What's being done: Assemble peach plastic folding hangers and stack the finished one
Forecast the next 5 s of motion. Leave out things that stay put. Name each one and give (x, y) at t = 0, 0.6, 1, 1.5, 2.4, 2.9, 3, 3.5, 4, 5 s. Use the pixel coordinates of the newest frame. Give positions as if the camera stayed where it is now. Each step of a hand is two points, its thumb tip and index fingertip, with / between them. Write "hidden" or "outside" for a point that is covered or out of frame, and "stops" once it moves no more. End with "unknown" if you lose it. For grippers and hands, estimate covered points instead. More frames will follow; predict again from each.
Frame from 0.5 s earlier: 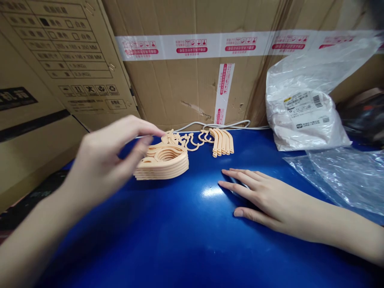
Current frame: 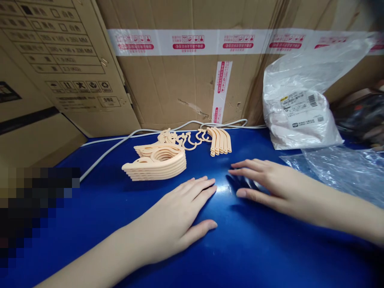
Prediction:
peach plastic hanger arm: (228, 138) (229, 139) (236, 162) (203, 225) (199, 212) (196, 218) (199, 217) (198, 211) (198, 207) (194, 201)
peach plastic hanger hook: (203, 136) (203, 136) (203, 136) (203, 136) (203, 119) (231, 175) (228, 173) (231, 176) (226, 167) (225, 164)
left hand: (217, 226)/(220, 189) (216, 226)/(218, 188) (218, 231)/(219, 186) (215, 228)/(222, 198) (197, 218)/(223, 193) (208, 195)/(213, 163) (211, 197)/(219, 171) (218, 208)/(211, 209) (224, 214)/(200, 201) (204, 203)/(198, 205)
right hand: (240, 193)/(228, 173) (234, 146)/(227, 145) (236, 176)/(232, 173) (211, 139)/(213, 139) (209, 118)/(211, 121) (228, 160)/(222, 160) (225, 169)/(222, 166) (228, 165)/(231, 165) (220, 174)/(218, 181) (222, 169)/(219, 156)

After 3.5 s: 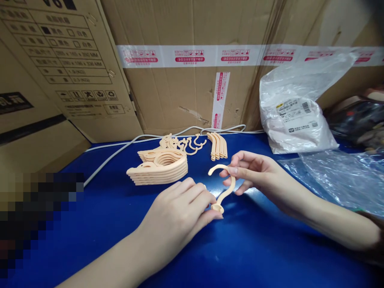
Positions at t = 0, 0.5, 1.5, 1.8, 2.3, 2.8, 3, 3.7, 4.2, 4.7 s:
peach plastic hanger arm: (202, 212) (201, 209) (197, 203) (202, 200) (208, 204) (212, 208) (212, 208) (210, 206) stops
peach plastic hanger hook: (231, 179) (226, 170) (225, 168) (225, 168) (224, 174) (224, 178) (224, 178) (225, 174) stops
left hand: (220, 210)/(213, 211) (225, 215)/(202, 203) (206, 205)/(200, 207) (205, 203)/(200, 212) (208, 213)/(207, 216) (208, 219)/(208, 215) (207, 219)/(209, 212) (206, 216)/(205, 214) (207, 217)/(204, 217) (207, 214)/(203, 217)
right hand: (228, 168)/(231, 169) (220, 178)/(219, 184) (223, 172)/(219, 161) (223, 174)/(217, 162) (222, 177)/(216, 167) (220, 183)/(218, 174) (220, 185)/(219, 174) (220, 181)/(221, 174) stops

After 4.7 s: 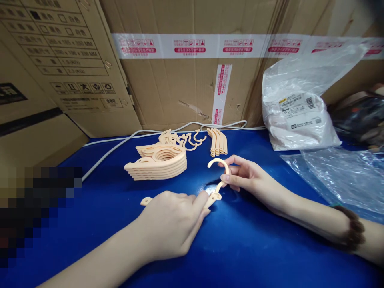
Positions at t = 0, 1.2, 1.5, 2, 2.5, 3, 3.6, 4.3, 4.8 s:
peach plastic hanger arm: (208, 203) (209, 206) (204, 201) (197, 209) (188, 219) (187, 218) (184, 215) (181, 214) (180, 220)
peach plastic hanger hook: (226, 171) (227, 172) (227, 171) (222, 172) (217, 173) (216, 171) (208, 167) (208, 167) (212, 172)
peach plastic hanger arm: (224, 139) (224, 139) (224, 139) (224, 139) (235, 145) (244, 159) (230, 184) (228, 199) (224, 200)
left hand: (205, 210)/(201, 213) (207, 212)/(201, 217) (204, 205)/(203, 206) (217, 198)/(214, 207) (216, 200)/(213, 196) (218, 199)/(212, 198) (215, 187)/(205, 193) (210, 186)/(209, 189) (213, 191)/(212, 195)
right hand: (218, 176)/(222, 170) (220, 178)/(209, 163) (218, 180)/(208, 166) (229, 160)/(228, 153) (232, 159)/(232, 153) (240, 162)/(242, 158) (232, 185)/(235, 193) (222, 206)/(228, 209) (223, 202)/(218, 202)

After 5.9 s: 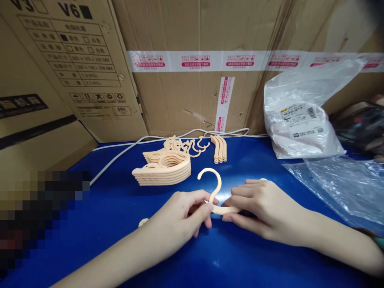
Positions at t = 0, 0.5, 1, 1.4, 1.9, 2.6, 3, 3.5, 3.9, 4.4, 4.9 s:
peach plastic hanger arm: (144, 223) (152, 214) (156, 210) (219, 225) (228, 220) (230, 213) (220, 213) (220, 218) (221, 217) (225, 212) (223, 210)
peach plastic hanger hook: (218, 181) (221, 186) (217, 181) (221, 179) (225, 184) (224, 184) (228, 180) (231, 181) (232, 183) (234, 182) (232, 178)
peach plastic hanger arm: (232, 210) (229, 196) (222, 181) (226, 177) (229, 179) (225, 178) (232, 177) (234, 175) (235, 179) (238, 176) (236, 173)
small peach plastic clip: hidden hidden hidden hidden hidden hidden hidden (176, 142) (177, 126) (214, 151) (198, 199)
left hand: (217, 206)/(216, 216) (217, 216)/(208, 224) (219, 225)/(209, 226) (220, 233)/(220, 229) (211, 220)/(218, 220) (189, 141)/(189, 144) (180, 140)/(168, 142) (178, 141)/(169, 143) (180, 126)/(174, 129) (214, 154)/(206, 167) (205, 200)/(193, 213)
right hand: (226, 214)/(227, 216) (226, 211)/(225, 183) (230, 198)/(222, 204) (237, 191)/(234, 194) (244, 186)/(241, 190) (238, 189)/(231, 191) (226, 214)/(225, 220) (228, 222)/(230, 230) (228, 223)/(231, 227) (229, 216)/(225, 217) (226, 214)/(222, 218)

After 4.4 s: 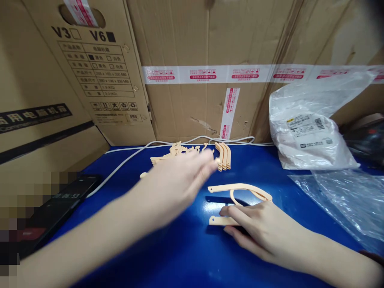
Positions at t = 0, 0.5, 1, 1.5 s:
small peach plastic clip: (217, 162) (201, 207) (207, 210) (207, 216)
left hand: (216, 164)/(209, 176) (208, 207)/(195, 220) (209, 212)/(200, 226) (213, 224)/(200, 226)
right hand: (230, 225)/(226, 226) (228, 223)/(224, 227) (228, 223)/(217, 217) (229, 222)/(218, 216)

